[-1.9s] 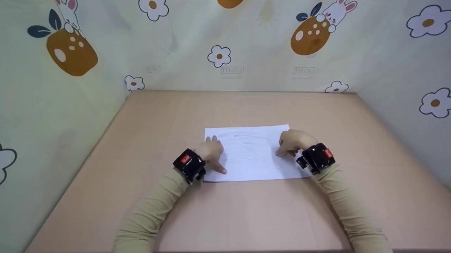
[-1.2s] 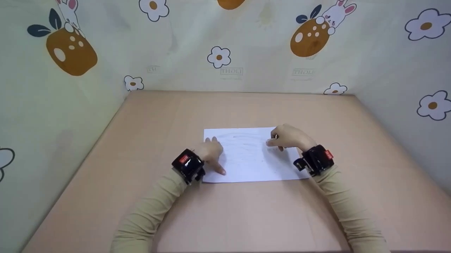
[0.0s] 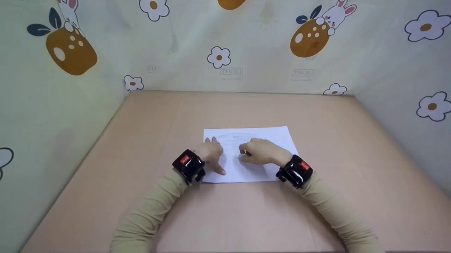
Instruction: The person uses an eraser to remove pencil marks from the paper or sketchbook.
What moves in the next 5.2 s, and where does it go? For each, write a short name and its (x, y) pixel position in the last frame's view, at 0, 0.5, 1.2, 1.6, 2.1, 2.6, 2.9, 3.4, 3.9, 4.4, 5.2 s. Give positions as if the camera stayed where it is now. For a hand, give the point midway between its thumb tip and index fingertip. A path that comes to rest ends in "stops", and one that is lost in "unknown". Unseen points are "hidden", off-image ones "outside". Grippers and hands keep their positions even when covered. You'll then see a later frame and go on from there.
small eraser: (245, 153) (251, 157) (249, 152) (248, 152) (248, 152) (252, 151) (233, 154) (233, 153) (234, 152) (241, 153) (232, 154)
right hand: (242, 161) (251, 165) (245, 160) (249, 161) (249, 159) (251, 159) (230, 161) (230, 161) (233, 159) (240, 160) (234, 163)

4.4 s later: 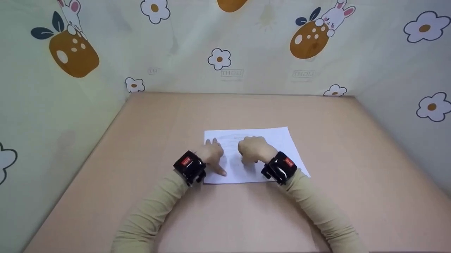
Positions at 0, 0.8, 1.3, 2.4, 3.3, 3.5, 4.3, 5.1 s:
small eraser: (242, 154) (232, 155) (223, 154) (228, 155) stops
right hand: (240, 161) (234, 164) (224, 160) (228, 163) (226, 163) (224, 164) (228, 165) (227, 165)

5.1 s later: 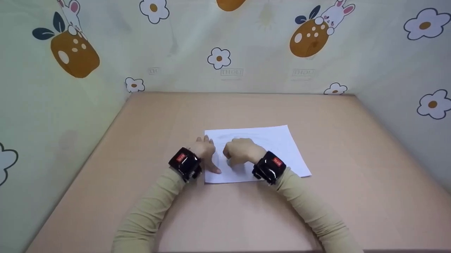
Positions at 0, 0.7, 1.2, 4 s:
small eraser: (228, 155) (230, 149) (231, 149) (248, 151)
right hand: (227, 164) (229, 159) (231, 157) (251, 157)

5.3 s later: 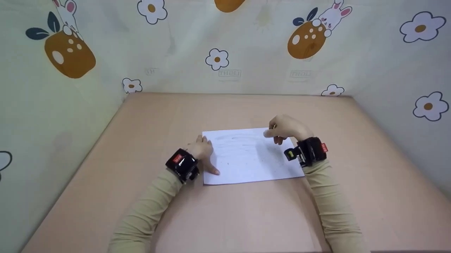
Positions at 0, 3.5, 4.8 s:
small eraser: (273, 129) (255, 149) (258, 146)
right hand: (266, 138) (259, 152) (258, 150)

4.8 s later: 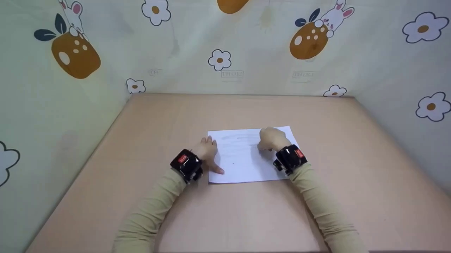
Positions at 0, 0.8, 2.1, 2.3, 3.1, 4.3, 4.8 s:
small eraser: (260, 146) hidden (244, 150) (243, 150) (239, 154) (225, 150) (225, 149)

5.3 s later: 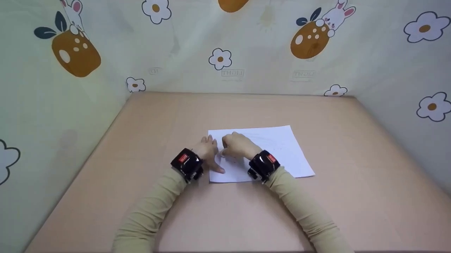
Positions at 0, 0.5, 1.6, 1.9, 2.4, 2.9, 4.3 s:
right hand: (223, 153) (222, 153) (223, 153) (231, 149) (231, 153) (231, 156) (233, 151)

